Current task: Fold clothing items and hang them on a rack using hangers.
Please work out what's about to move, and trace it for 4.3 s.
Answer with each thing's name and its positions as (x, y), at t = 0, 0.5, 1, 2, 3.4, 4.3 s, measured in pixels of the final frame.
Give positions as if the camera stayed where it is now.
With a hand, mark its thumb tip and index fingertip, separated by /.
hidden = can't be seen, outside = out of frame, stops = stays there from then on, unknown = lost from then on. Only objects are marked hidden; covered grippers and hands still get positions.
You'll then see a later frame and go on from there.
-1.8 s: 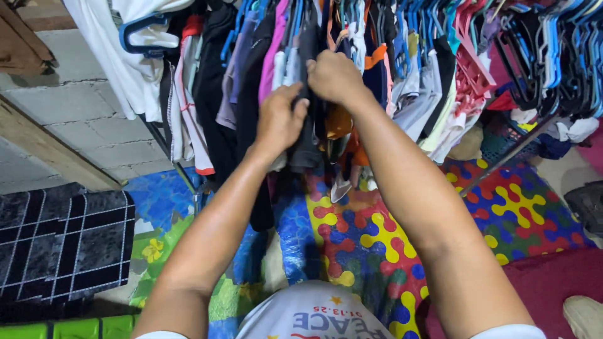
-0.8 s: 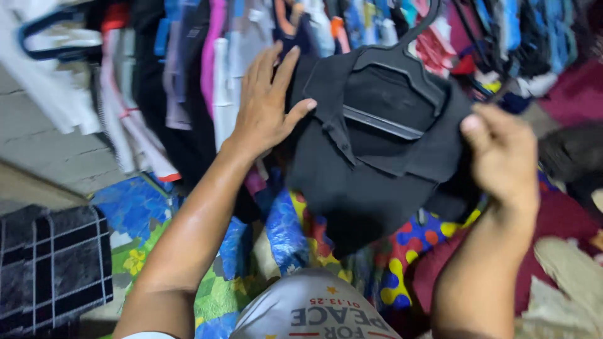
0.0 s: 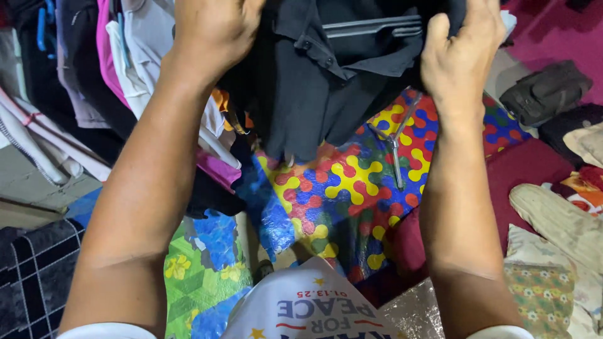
black polo shirt: (325, 80) (292, 128) (272, 128) (294, 198) outside (442, 325)
wide dark gray hanger: (372, 26) (360, 38) (455, 55) outside hidden hidden
right hand: (452, 26)/outside (380, 90)/(382, 27) outside/(579, 89) outside outside (472, 331)/(484, 329)

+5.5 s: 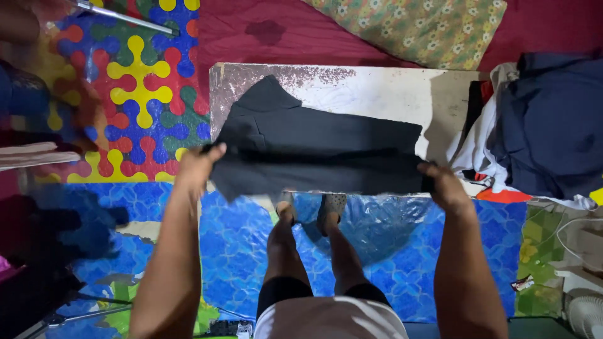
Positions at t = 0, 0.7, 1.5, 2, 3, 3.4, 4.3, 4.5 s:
black polo shirt: (316, 146) (319, 122) (320, 119) (308, 123) (437, 209) outside outside outside
left hand: (223, 146)/(215, 139) (295, 140)/(290, 107) (324, 138)/(333, 128) (268, 129)/(263, 118) (403, 150)/(431, 157) outside outside outside
right hand: (422, 167)/(421, 175) (398, 133)/(425, 131) (381, 132)/(389, 114) (344, 128)/(367, 121) (476, 233)/(523, 196) outside (595, 178)/outside outside

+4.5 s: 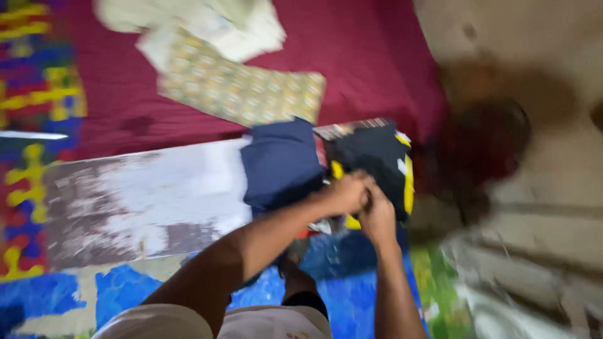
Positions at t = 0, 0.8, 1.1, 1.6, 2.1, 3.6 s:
left hand: (364, 196)/(367, 185) outside outside outside unknown
right hand: (361, 198)/(363, 188) outside outside unknown

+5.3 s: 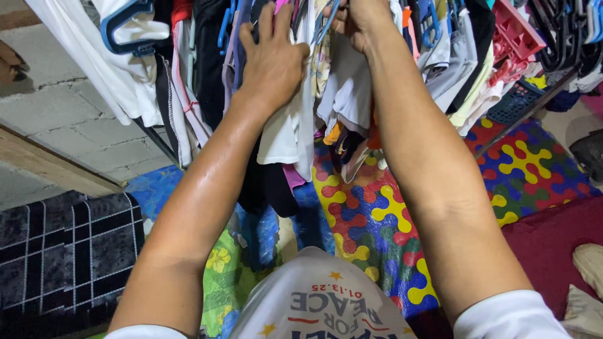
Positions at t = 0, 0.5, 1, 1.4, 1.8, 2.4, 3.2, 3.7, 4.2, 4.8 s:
white T-shirt: (287, 122) (290, 110) (282, 108) (276, 115) (282, 142) (313, 222) (346, 257) (399, 292) (409, 305) (399, 261)
thin black hanger: hidden (299, 17) (279, 19) (280, 32) (281, 47) (308, 203) (366, 214) (432, 266) (499, 286) (592, 242)
left hand: (300, 60)/(303, 56) (272, 53)/(279, 45) (259, 54)/(267, 48) (266, 38)/(258, 17) (262, 125)/(253, 106) (286, 234)/(285, 222) (325, 234)/(319, 206) (389, 240)/(392, 229) (379, 209)/(380, 206) (402, 231)/(403, 218)

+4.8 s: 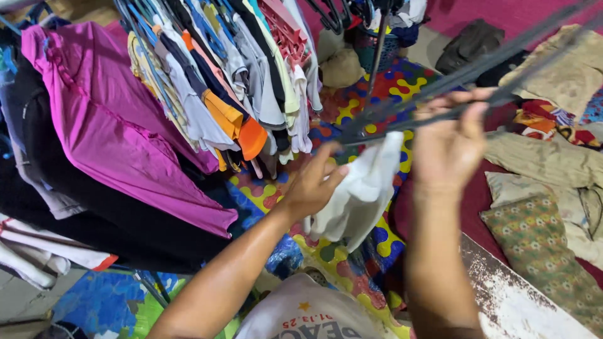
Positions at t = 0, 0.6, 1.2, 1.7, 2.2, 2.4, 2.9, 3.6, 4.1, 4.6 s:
white T-shirt: (358, 193) (342, 218) (332, 213) (330, 193) (326, 204) (334, 196) (379, 202) (468, 335) (519, 286) (450, 271)
thin black hanger: (462, 94) (410, 13) outside hidden hidden hidden hidden hidden hidden hidden
left hand: (346, 169)/(341, 159) (367, 183)/(356, 186) (352, 183)/(344, 185) (339, 178)/(330, 182) (340, 179)/(327, 181) (356, 176)/(342, 173) (357, 170)/(371, 139) (407, 242)/(416, 237) (383, 248)/(380, 252) (374, 264)/(359, 255)
right hand: (487, 105)/(486, 94) outside/(434, 1) outside unknown

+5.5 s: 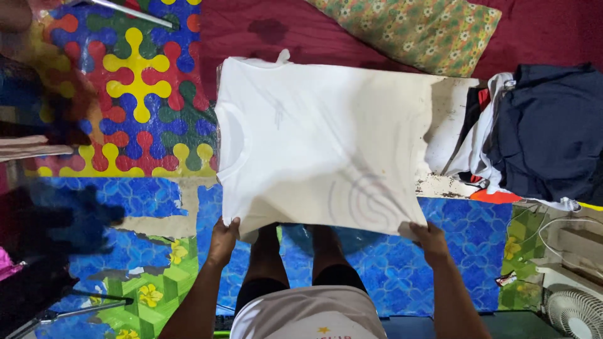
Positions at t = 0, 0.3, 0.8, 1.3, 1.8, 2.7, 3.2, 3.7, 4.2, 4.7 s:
white T-shirt: (320, 146) (323, 159) (325, 129) (329, 121) (339, 131) (340, 126) (323, 116) (297, 115) (276, 111) (263, 117)
left hand: (238, 218)/(237, 212) (227, 216)/(232, 217) (242, 94)/(235, 92) (247, 84)/(233, 51) (261, 62)/(263, 56) (264, 115)/(272, 107) (263, 126)/(244, 111) (243, 127)/(222, 115) (241, 123)/(234, 123) (247, 124)/(235, 125)
right hand: (412, 222)/(411, 223) (422, 241)/(417, 234) (434, 122)/(432, 121) (440, 124)/(451, 124) (417, 164)/(437, 163) (430, 151)/(430, 148) (387, 136)/(409, 119) (360, 132)/(382, 123) (307, 125)/(315, 94) (284, 135)/(304, 124)

